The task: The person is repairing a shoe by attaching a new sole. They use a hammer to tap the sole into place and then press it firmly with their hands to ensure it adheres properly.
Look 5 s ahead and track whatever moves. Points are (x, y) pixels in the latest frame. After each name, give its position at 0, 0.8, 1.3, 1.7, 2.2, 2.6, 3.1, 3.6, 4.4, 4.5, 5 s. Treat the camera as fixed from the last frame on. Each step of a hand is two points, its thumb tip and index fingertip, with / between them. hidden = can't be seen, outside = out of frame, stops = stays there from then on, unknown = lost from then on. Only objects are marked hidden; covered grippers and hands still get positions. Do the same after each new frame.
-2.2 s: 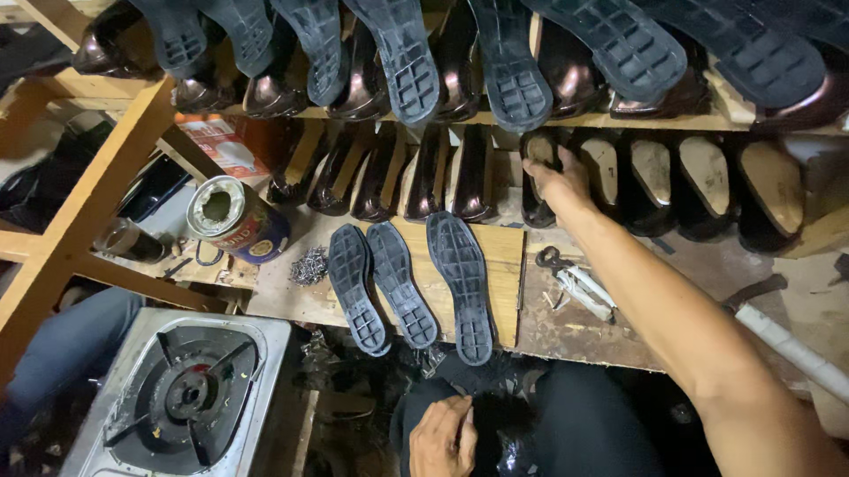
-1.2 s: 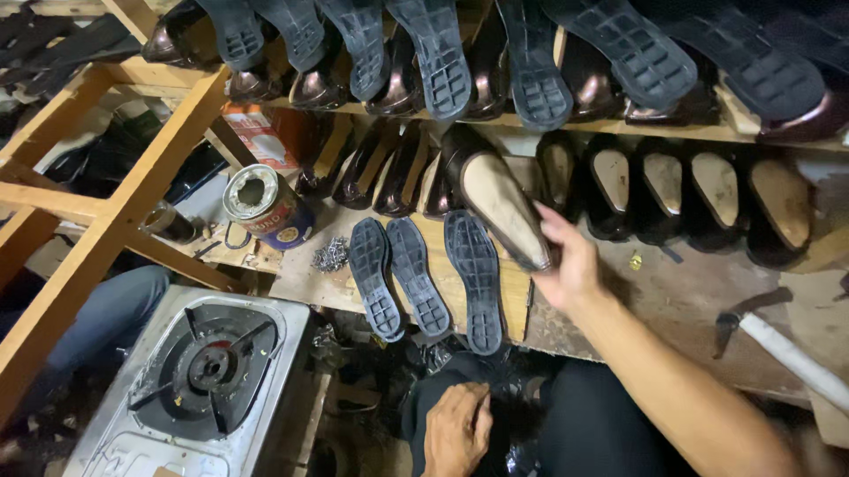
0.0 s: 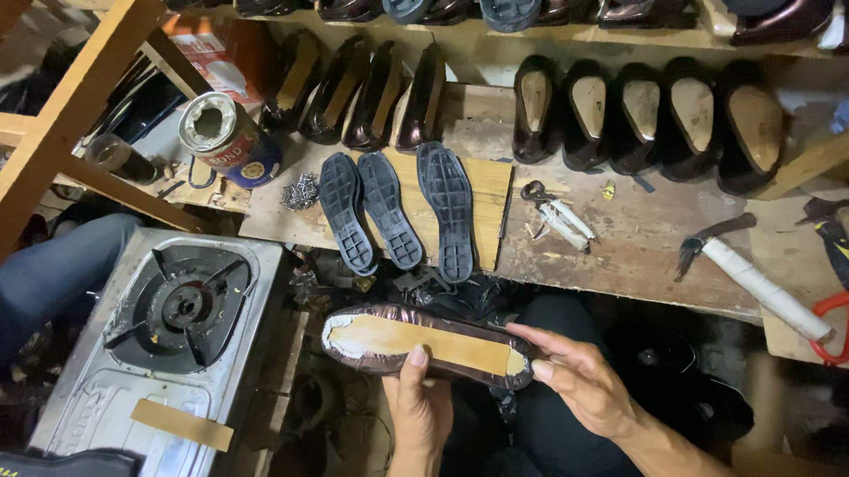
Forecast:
glossy brown shoe on a last: (428, 347) (375, 376) (419, 387) (506, 416) (528, 432) (524, 433) (527, 431) (525, 436) (526, 438) (526, 440) (512, 454)
black rubber sole: (389, 209) (389, 209) (381, 193) (518, 204) (597, 387) (619, 400) (555, 450) (550, 453) (549, 457) (548, 459) (525, 473)
left hand: (418, 351)/(405, 320) (377, 387)/(355, 359) (421, 397)/(398, 367) (495, 420)/(497, 382) (510, 384)/(511, 378) (506, 395)/(500, 357) (450, 397)/(511, 365) (451, 398)/(514, 377) (512, 428)/(513, 384) (510, 430)/(507, 384) (479, 445)/(482, 401)
right hand: (543, 370)/(513, 332) (489, 322)/(470, 307) (379, 257)/(364, 216) (565, 235)/(556, 195) (620, 394)/(621, 368) (631, 379)/(618, 364) (569, 454)/(555, 438) (562, 461)/(550, 441) (557, 465)/(546, 449) (557, 469)/(546, 451) outside/(531, 466)

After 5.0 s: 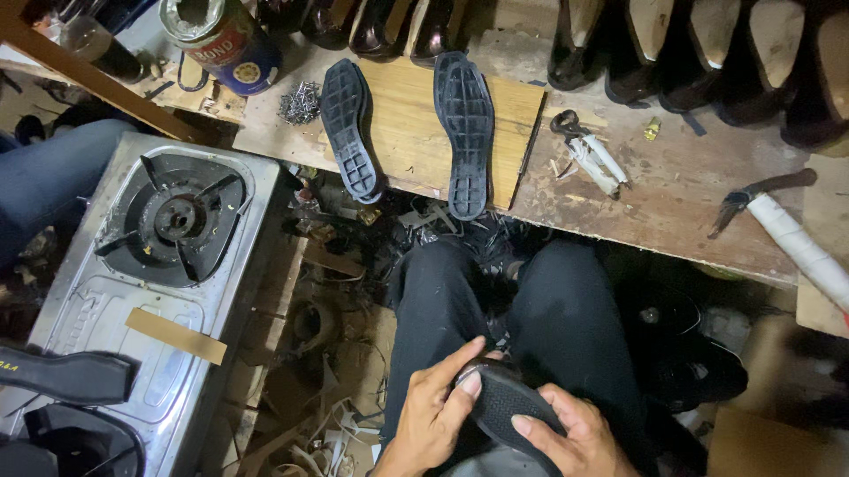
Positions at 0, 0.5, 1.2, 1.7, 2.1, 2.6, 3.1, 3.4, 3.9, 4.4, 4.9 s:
glossy brown shoe on a last: (504, 395) (478, 394) (505, 344) (495, 337) (499, 334) (508, 332) (514, 327) (521, 339) (528, 336) stops
black rubber sole: (515, 413) (482, 418) (499, 378) (493, 364) (498, 361) (507, 358) (522, 366) (522, 384) (526, 372) (526, 368) (526, 361)
left hand: (473, 384)/(481, 342) (449, 388)/(454, 374) (431, 363)/(431, 349) (436, 363)/(440, 347) (451, 356)/(455, 335) (474, 361)/(473, 333) (500, 380)/(488, 356) (496, 367)/(484, 334) (518, 339)/(510, 315) (520, 326)/(506, 310) (519, 317)/(517, 282)
right hand: (523, 423)/(521, 407) (491, 427)/(493, 412) (550, 410)/(564, 389) (538, 355)/(545, 354) (541, 356)/(545, 354) (539, 354)/(541, 353) (557, 344)/(556, 317) (539, 351)/(540, 324) (537, 352)/(547, 332) (537, 347)/(547, 326) (537, 335)/(542, 322)

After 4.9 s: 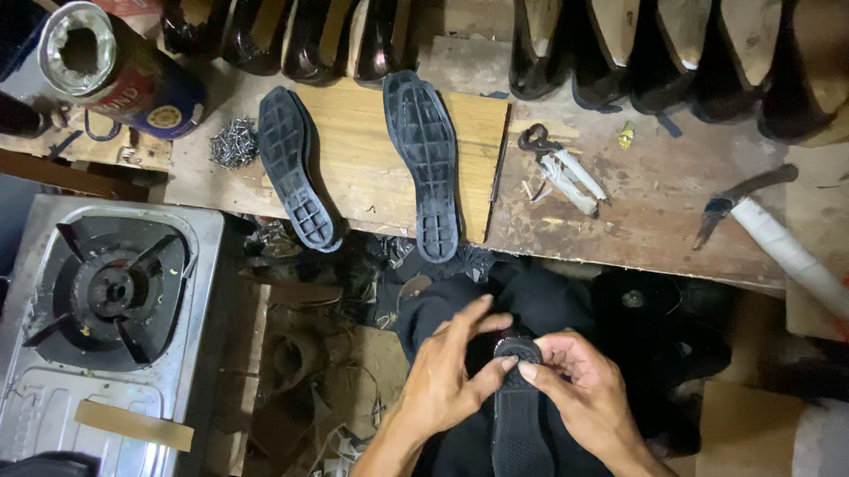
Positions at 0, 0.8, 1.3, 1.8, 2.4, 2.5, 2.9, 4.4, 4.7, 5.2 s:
glossy brown shoe on a last: (519, 374) (533, 433) (529, 457) (529, 464) (523, 472) outside (506, 467) outside outside outside
black rubber sole: (520, 408) (534, 463) outside outside outside outside outside outside outside outside
left hand: (508, 368)/(502, 328) (541, 425)/(532, 398) (532, 471)/(520, 429) (540, 475)/(522, 450) outside/(529, 468) outside/(521, 472) (506, 473)/(499, 439) outside outside/(463, 468) outside/(478, 449)
right hand: (528, 369)/(532, 354) (540, 421)/(549, 399) (529, 458)/(541, 430) (531, 449)/(546, 434) (518, 459)/(534, 437) (512, 463)/(529, 439) (505, 469)/(520, 442) outside outside/(542, 476) outside/(527, 438)

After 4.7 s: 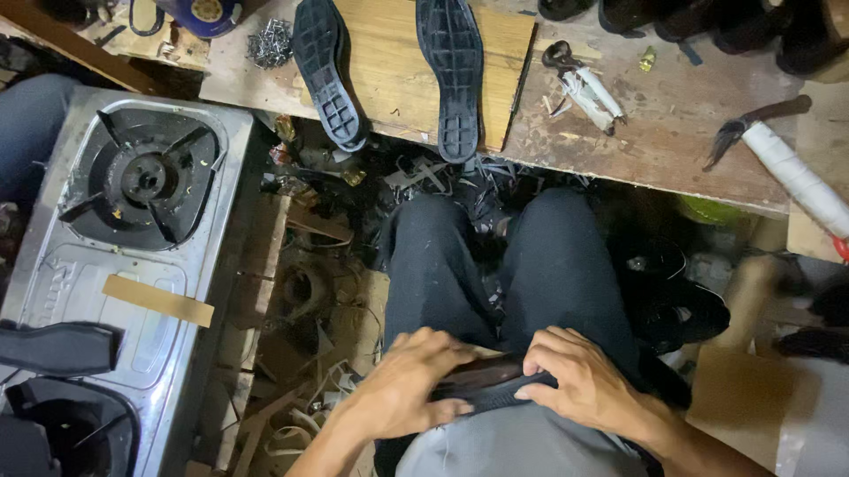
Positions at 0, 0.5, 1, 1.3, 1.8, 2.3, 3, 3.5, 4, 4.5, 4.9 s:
glossy brown shoe on a last: (483, 372) (499, 379) (495, 319) (498, 318) (531, 322) (533, 359) (529, 393) (532, 379) (491, 366) (495, 366) (508, 376)
black rubber sole: (494, 394) (521, 391) (496, 354) (509, 345) (548, 337) (547, 376) (545, 405) (549, 388) (485, 387) (492, 393) (512, 398)
left hand: (459, 419)/(463, 359) (473, 419)/(479, 344) (448, 366)/(411, 330) (453, 380)/(421, 303) (528, 363)/(518, 286) (540, 401)/(542, 324) (541, 429)/(547, 361) (536, 402)/(541, 357) (446, 407)/(440, 362) (477, 418)/(480, 360) (505, 406)/(510, 372)
right hand: (525, 396)/(538, 375) (531, 403)/(526, 347) (573, 313)/(572, 284) (572, 327)/(569, 284) (555, 344)/(548, 287) (564, 376)/(570, 358) (566, 405)/(575, 377) (562, 381)/(565, 359) (536, 376)/(532, 354) (522, 403)/(525, 381) (517, 402)/(531, 389)

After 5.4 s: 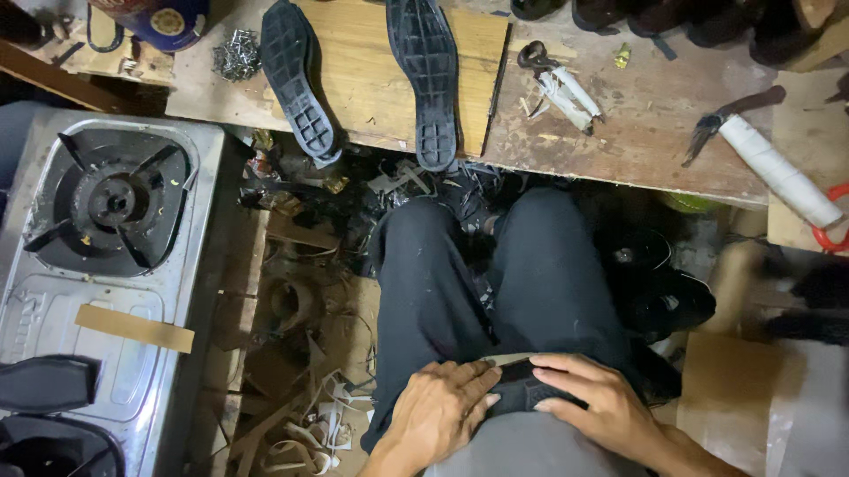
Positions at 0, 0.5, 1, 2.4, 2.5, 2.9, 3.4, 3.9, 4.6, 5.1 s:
glossy brown shoe on a last: (507, 372) (498, 371) (485, 366) (510, 369) (509, 372) (510, 370) (511, 363) (514, 361) (534, 357) (553, 403)
black rubber sole: (513, 396) (496, 396) (486, 393) (531, 359) (532, 362) (538, 362) (535, 356) (539, 355) (551, 358) (567, 408)
hammer with white-wrapped handle: (765, 160) (765, 160) (765, 160) (619, 377) (618, 392) (611, 401) (599, 361) (602, 336) (629, 394) (668, 445)
left hand: (495, 403)/(495, 372) (457, 421)/(459, 359) (475, 408)/(465, 353) (479, 255)/(492, 263) (482, 259)/(493, 267) (509, 265)/(511, 275) (514, 275)/(512, 280) (549, 308)/(519, 277) (563, 393)/(546, 311) (562, 426)/(564, 379)
right hand: (540, 409)/(534, 372) (545, 400)/(546, 378) (509, 404)/(511, 368) (590, 341)/(574, 311) (575, 370)/(561, 345) (563, 370)/(560, 354) (561, 324)/(552, 316) (553, 302)/(540, 297) (594, 392)/(582, 354) (606, 436)/(589, 401)

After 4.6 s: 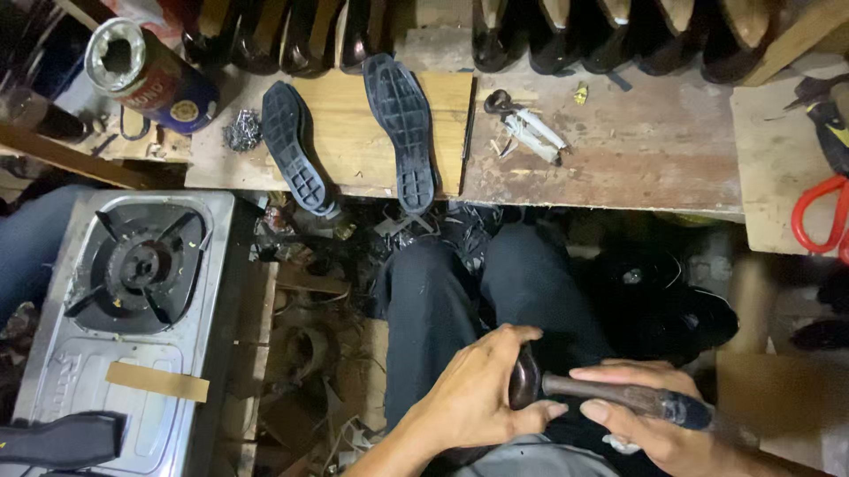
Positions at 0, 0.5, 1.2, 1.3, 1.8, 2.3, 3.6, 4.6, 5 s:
glossy brown shoe on a last: (521, 382) (547, 429) (531, 463) (527, 463) (542, 438) (494, 293) (489, 321) (497, 355) (505, 344)
black rubber sole: (537, 382) (562, 433) outside outside (598, 444) (515, 282) (516, 316) (527, 352) (534, 337)
hammer with white-wrapped handle: (630, 416) (674, 467) outside outside (647, 454) (589, 409) (573, 355) (615, 380) (591, 372)
left hand: (551, 416)/(530, 335) (559, 452)/(556, 402) (567, 475)/(586, 451) (567, 475)/(597, 440) (569, 467)/(581, 366) (489, 309)/(550, 321) (492, 342)/(516, 345) (502, 313)/(485, 284) (513, 308)/(508, 280)
right hand: (592, 415)/(576, 377) (608, 461)/(586, 425) outside/(616, 464) outside/(610, 463) (595, 474)/(578, 408) (548, 395)/(567, 334) (545, 320)/(538, 317) (583, 344)/(565, 336) (561, 346)/(555, 332)

